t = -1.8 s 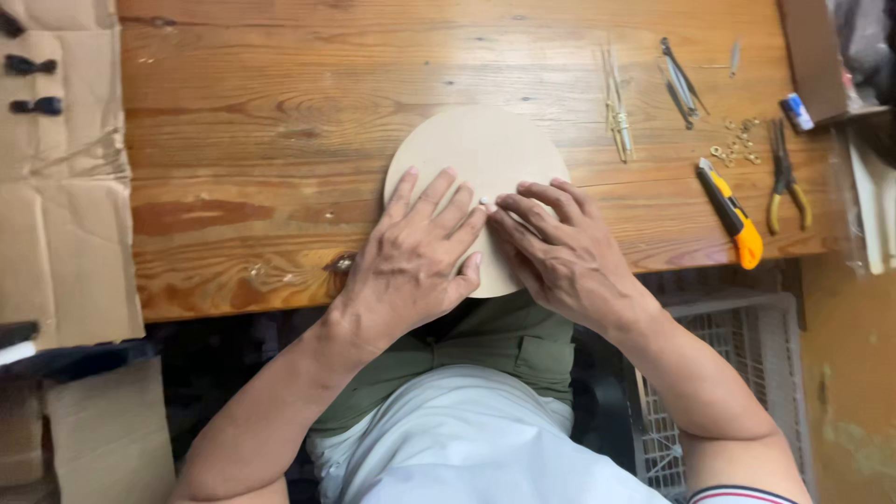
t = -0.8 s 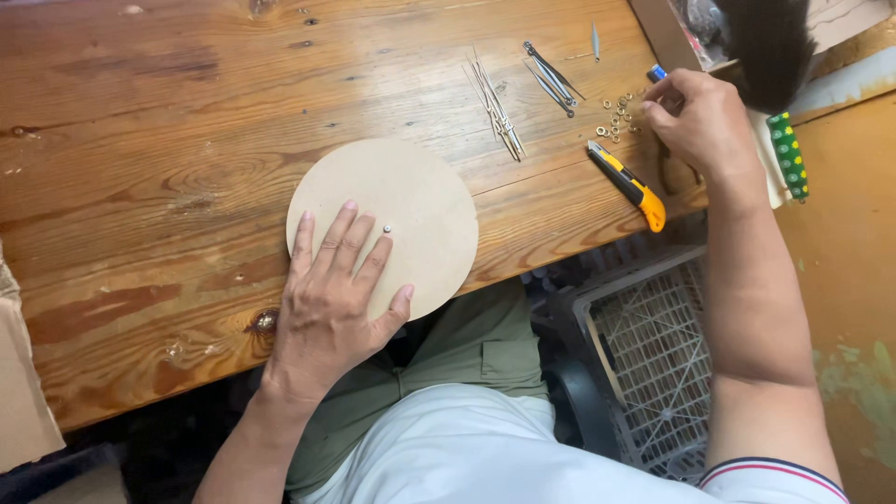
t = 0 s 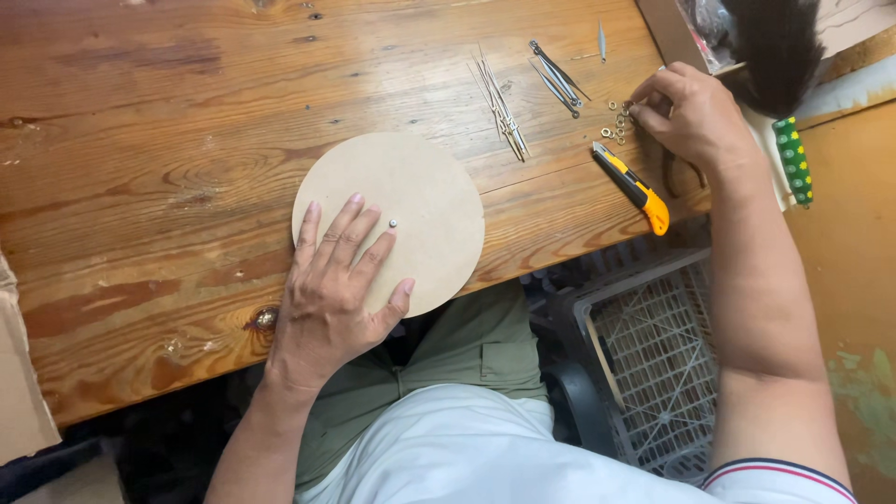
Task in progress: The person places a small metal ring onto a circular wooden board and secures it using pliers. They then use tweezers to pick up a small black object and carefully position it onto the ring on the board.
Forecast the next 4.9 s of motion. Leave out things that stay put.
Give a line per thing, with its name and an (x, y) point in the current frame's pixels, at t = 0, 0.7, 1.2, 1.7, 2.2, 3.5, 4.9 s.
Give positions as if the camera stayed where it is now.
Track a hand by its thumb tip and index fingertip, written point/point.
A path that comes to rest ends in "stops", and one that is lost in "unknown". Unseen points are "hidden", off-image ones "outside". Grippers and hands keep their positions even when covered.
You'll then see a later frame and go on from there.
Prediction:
left hand: (412, 278)/(393, 238) (410, 282)/(391, 239) (396, 286)/(377, 247) (394, 282)/(375, 236) (401, 281)/(377, 229) (402, 283)/(365, 228) (390, 292)/(359, 238)
right hand: (639, 112)/(639, 105) (619, 101)/(619, 102) (401, 229)/(389, 195) (405, 218)/(391, 195) (412, 229)/(385, 210) (625, 107)/(633, 104) (395, 233)/(389, 224)

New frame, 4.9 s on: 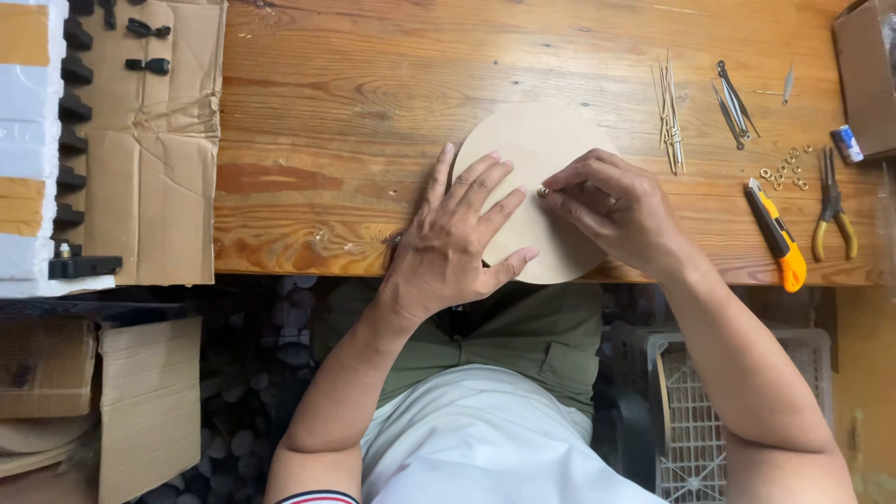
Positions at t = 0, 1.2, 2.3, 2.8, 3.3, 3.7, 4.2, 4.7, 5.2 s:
right hand: (550, 200)/(549, 189) (544, 191)/(542, 178) (551, 198)/(536, 181) (544, 199)/(530, 184) (545, 192)/(552, 199) (549, 194)/(544, 193) (547, 198)/(534, 195) (556, 196)/(538, 186) (546, 203)/(530, 193)

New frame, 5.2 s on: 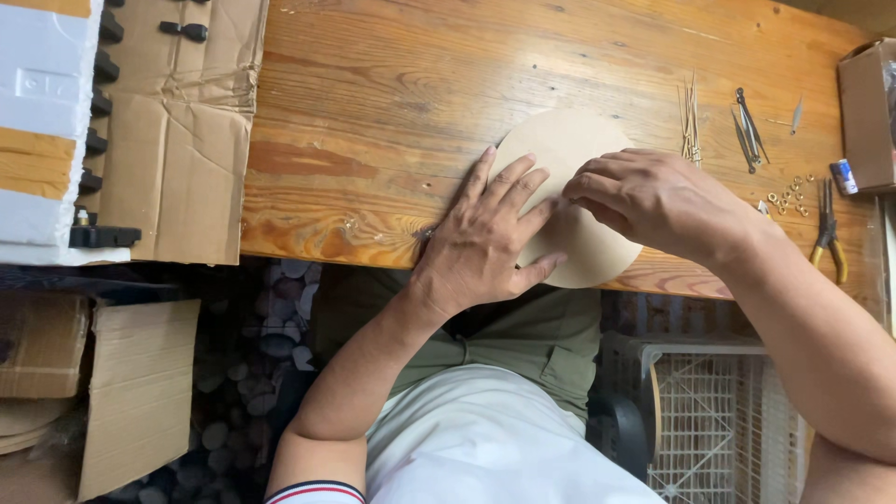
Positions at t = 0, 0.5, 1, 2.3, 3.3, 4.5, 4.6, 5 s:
right hand: (579, 209)/(564, 198) (577, 205)/(572, 201) (578, 205)/(574, 200) (564, 199)/(579, 194) (571, 204)/(573, 202) (591, 203)/(574, 194) (589, 201)/(572, 194) (579, 199)/(562, 187)

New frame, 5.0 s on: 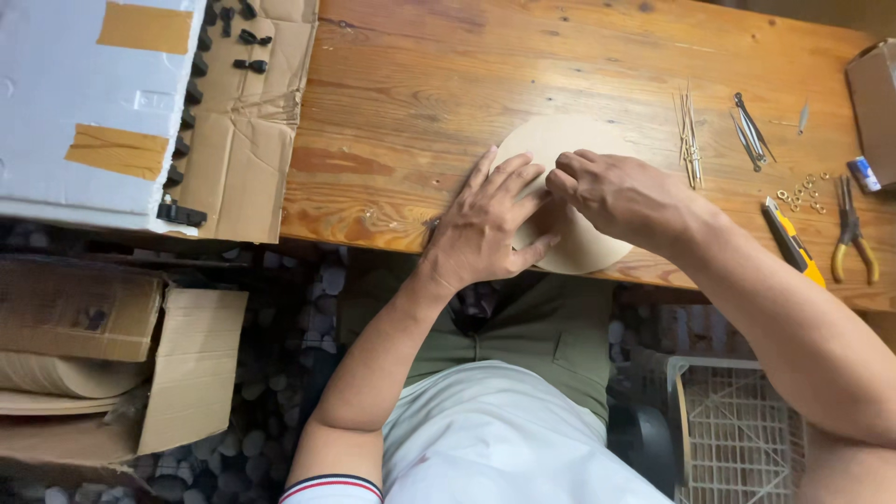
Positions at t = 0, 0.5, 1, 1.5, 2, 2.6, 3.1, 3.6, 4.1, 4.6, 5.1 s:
yellow-handled needle-nose pliers: (850, 227) (850, 227) (850, 227) (850, 227) (851, 224) (860, 225) (868, 231) (696, 228) (660, 222) (633, 206) (630, 205)
left hand: (558, 246)/(550, 195) (557, 243)/(542, 200) (557, 242)/(540, 200) (566, 249)/(555, 201) (575, 238)/(563, 199) (573, 235)/(560, 193) stops
right hand: (579, 196)/(563, 186) (582, 197)/(568, 196) (581, 202)/(567, 191) (673, 191)/(682, 188) (843, 230)/(864, 233) (855, 238)/(878, 238) (881, 236)/(850, 227) (677, 240)/(714, 250) (650, 232)/(689, 240) (632, 215)/(662, 220) (635, 213)/(658, 230)

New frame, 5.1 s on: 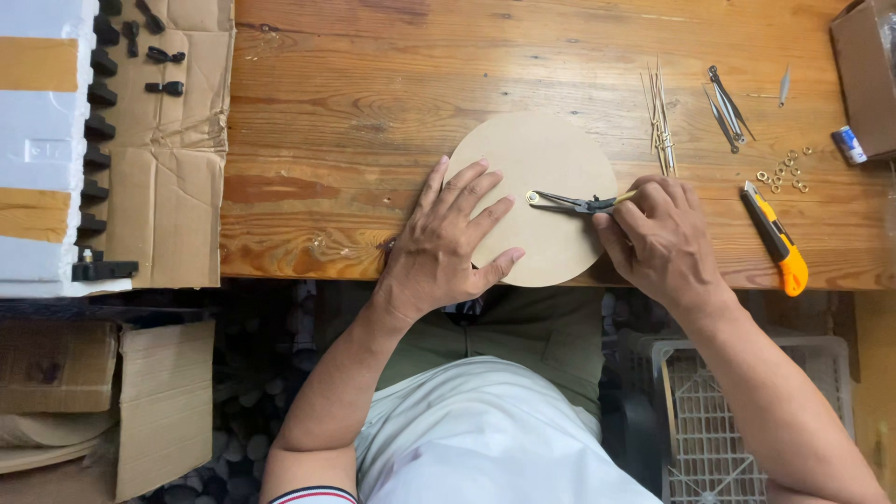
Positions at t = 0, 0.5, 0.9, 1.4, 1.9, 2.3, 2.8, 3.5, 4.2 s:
left hand: (523, 255)/(510, 204) (522, 255)/(509, 204) (522, 254)/(509, 205) (522, 255)/(509, 206) (521, 299)/(491, 178) (535, 298)/(489, 180) (541, 310)/(499, 229) (529, 291)/(466, 192) (514, 290)/(471, 162)
right hand: (600, 214)/(626, 230) (604, 212)/(601, 190) (597, 214)/(595, 194) (594, 216)/(581, 195) stops

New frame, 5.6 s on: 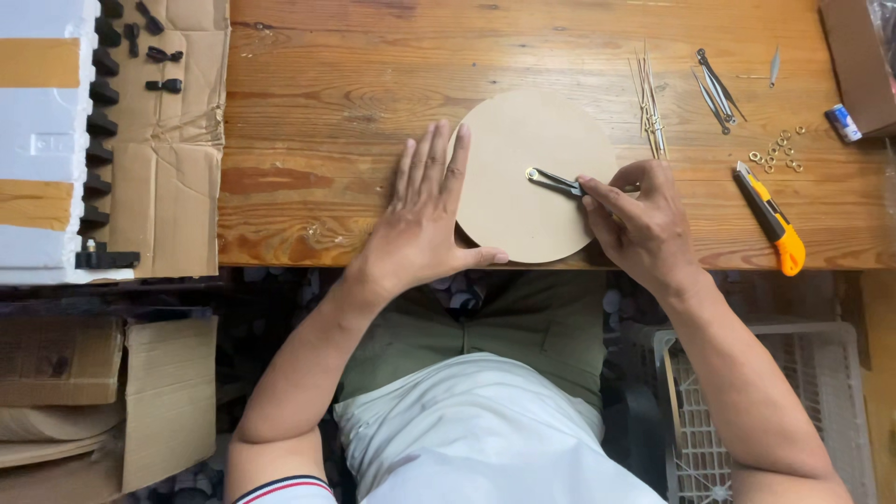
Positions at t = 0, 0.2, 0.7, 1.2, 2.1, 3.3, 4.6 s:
yellow-handled needle-nose pliers: (587, 192) (588, 192) (589, 189) (591, 189) (589, 192) (629, 189) (839, 160)
left hand: (511, 271)/(467, 131) (515, 271)/(473, 136) (537, 277)/(469, 169) (526, 266)/(471, 141) (525, 276)/(474, 141) (541, 274)/(476, 159) (528, 229)/(494, 157)
right hand: (589, 200)/(581, 177) (588, 199)/(582, 178) (594, 198)/(586, 174) (594, 200)/(586, 178) (592, 201)/(584, 181) (623, 200)/(657, 193) (809, 181)/(818, 181)

